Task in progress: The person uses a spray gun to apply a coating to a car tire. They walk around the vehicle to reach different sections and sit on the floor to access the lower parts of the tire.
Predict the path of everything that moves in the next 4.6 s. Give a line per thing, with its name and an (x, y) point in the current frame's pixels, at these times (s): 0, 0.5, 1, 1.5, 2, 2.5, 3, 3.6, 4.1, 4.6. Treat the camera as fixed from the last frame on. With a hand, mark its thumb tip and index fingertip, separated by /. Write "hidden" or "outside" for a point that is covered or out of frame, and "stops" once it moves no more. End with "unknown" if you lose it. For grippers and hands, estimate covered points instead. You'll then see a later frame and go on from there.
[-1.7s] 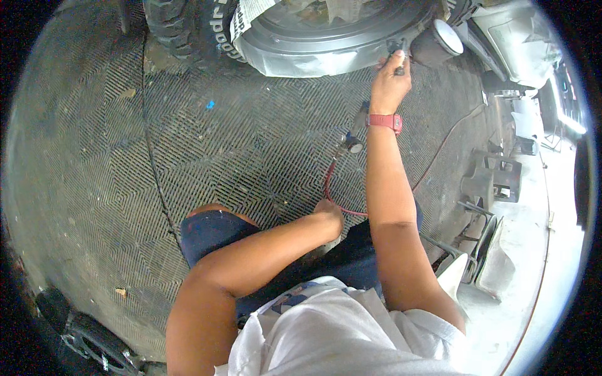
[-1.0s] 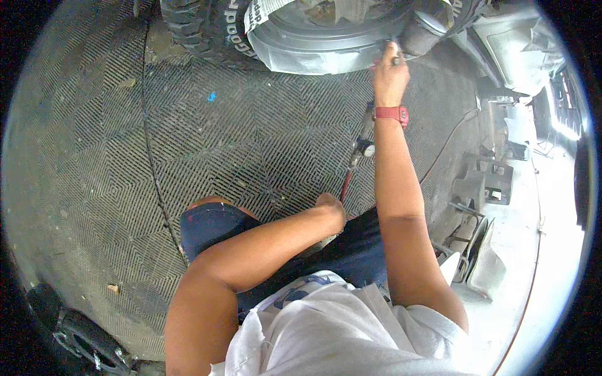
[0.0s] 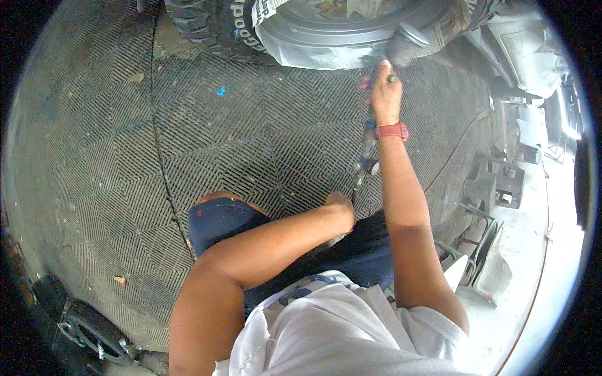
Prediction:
metal spray gun with paint cup: (391, 56) (373, 69) (339, 46) (400, 66) (446, 66) (408, 81) (452, 56) (413, 39) (355, 59) (357, 73)
left hand: (338, 220)/(338, 218) (334, 221)/(332, 218) (331, 223)/(333, 218) (331, 220)/(330, 217) (327, 225)/(328, 221) (328, 227)/(327, 223) (324, 225)/(324, 222) (327, 224)/(328, 220) stops
right hand: (384, 61)/(370, 73) (366, 74)/(355, 83) (361, 49)/(322, 47) (397, 68)/(379, 69) (456, 76)/(435, 55) (416, 81)/(394, 71) (466, 70)/(448, 38) (437, 49)/(397, 22) (357, 61)/(335, 68) (360, 77)/(338, 81)

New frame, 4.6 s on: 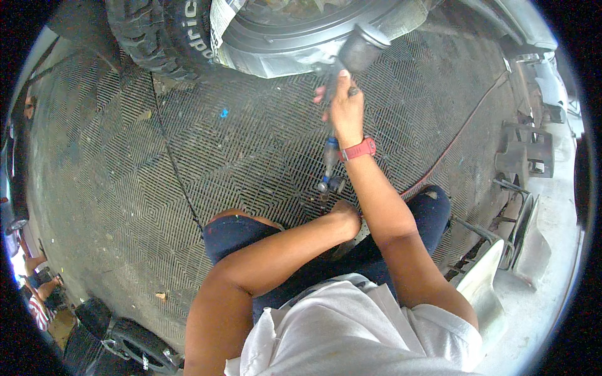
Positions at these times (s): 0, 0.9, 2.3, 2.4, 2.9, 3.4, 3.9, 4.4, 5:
metal spray gun with paint cup: (340, 68) (541, 160) hidden hidden hidden hidden hidden hidden hidden
left hand: (351, 223)/(350, 223) (349, 268)/(351, 257) (468, 40)/(442, 36) (482, 11)/(464, 10) (487, 17)/(477, 18) (505, 27)/(502, 27) (522, 34)/(517, 33) (531, 40)/(527, 39) (537, 55)/(534, 53)
right hand: (343, 72)/(324, 80) (535, 145)/(538, 144) unknown

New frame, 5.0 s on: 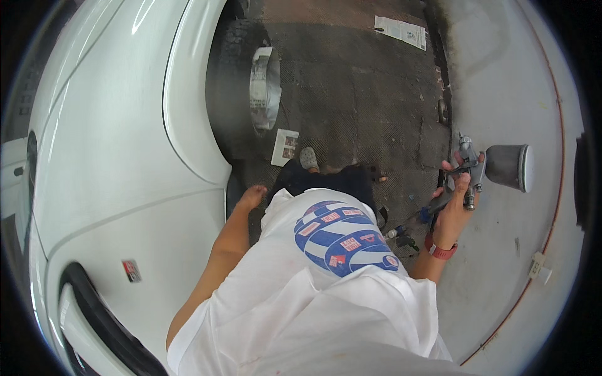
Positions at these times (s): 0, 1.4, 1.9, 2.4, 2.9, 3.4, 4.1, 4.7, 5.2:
metal spray gun with paint cup: (477, 166) outside outside outside outside outside outside outside outside
red air hose: (384, 221) (332, 51) (337, 3) outside outside outside outside (458, 56) (489, 121)
left hand: (265, 190)/(263, 188) (317, 43)/(317, 49) outside/(321, 5) outside outside outside outside/(375, 2) (480, 66)/(476, 68) (517, 169)/(514, 178)
right hand: (467, 172)/(474, 156) outside outside outside outside outside outside outside outside

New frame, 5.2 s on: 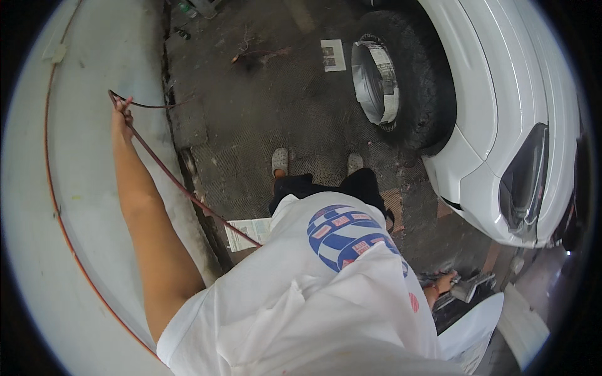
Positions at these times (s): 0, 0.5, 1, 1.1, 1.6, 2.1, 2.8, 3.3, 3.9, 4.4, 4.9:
metal spray gun with paint cup: (455, 285) (401, 294) (394, 288) (392, 286) (390, 265) (392, 236) (346, 196) (354, 160) (339, 69) (327, 85) (329, 79)
red air hose: (160, 164) (146, 94) (158, 119) (151, 127) (151, 105) (135, 68) (106, 48) (89, 34) (138, 165) (155, 168) (153, 85)
left hand: (118, 94)/(120, 90) outside (157, 25)/(153, 23) (155, 28)/(153, 25) outside outside outside (78, 47)/(84, 40) (128, 171)/(134, 175) (159, 161)/(160, 166) (148, 95)/(153, 91)
right hand: (455, 270)/(451, 270) (401, 282)/(396, 279) (394, 276)/(391, 273) (391, 273)/(388, 271) (388, 253)/(383, 252) (388, 221)/(382, 224) (344, 177)/(339, 183) (339, 140)/(352, 156) (320, 62)/(344, 76) (310, 83)/(332, 87) (311, 73)/(329, 84)

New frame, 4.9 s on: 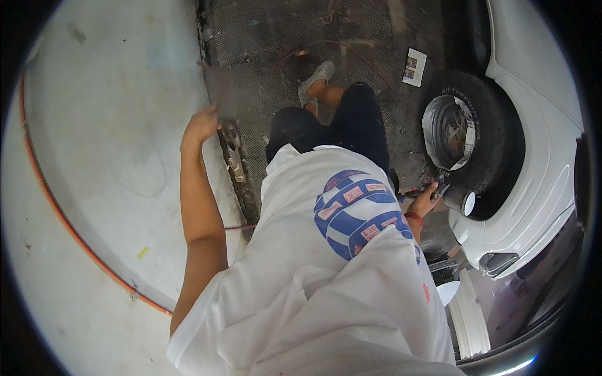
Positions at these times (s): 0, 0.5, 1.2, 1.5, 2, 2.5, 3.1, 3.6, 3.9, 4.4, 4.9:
metal spray gun with paint cup: (444, 192) (434, 172) (438, 148) (439, 159) (414, 187) (397, 205) (409, 200) (424, 217) (433, 235) (443, 270) (447, 302)
red air hose: (216, 99) (228, 192) (192, 136) (161, 79) outside outside outside outside outside (393, 31) (392, 107)
left hand: (215, 117)/(216, 105) (232, 193)/(236, 196) (194, 137)/(197, 132) (165, 87)/(166, 74) outside outside outside outside (337, 7)/(334, 1) (379, 54)/(373, 51) (382, 129)/(378, 132)
right hand: (436, 182)/(438, 182) (422, 168)/(428, 169) (427, 148)/(440, 143) (428, 155)/(437, 156) (412, 177)/(411, 179) (398, 191)/(396, 199) (410, 190)/(406, 191) (428, 209)/(423, 215) (439, 231)/(431, 235) (448, 272)/(439, 272) (451, 306)/(446, 302)

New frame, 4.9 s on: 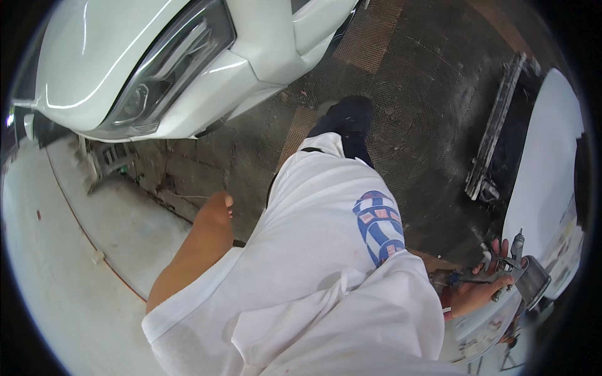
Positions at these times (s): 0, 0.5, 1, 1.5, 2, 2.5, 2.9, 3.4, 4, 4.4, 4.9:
red air hose: (202, 197) (284, 159) (349, 84) (435, 67) outside outside (483, 0) (502, 12) (507, 5) (514, 16) hidden
left hand: (225, 203)/(225, 208) (285, 151)/(283, 157) (369, 85)/(367, 93) (443, 51)/(445, 58) (462, 1)/(468, 6) (492, 3)/(497, 9) (511, 15)/(515, 21) (520, 23)/(521, 26) unknown

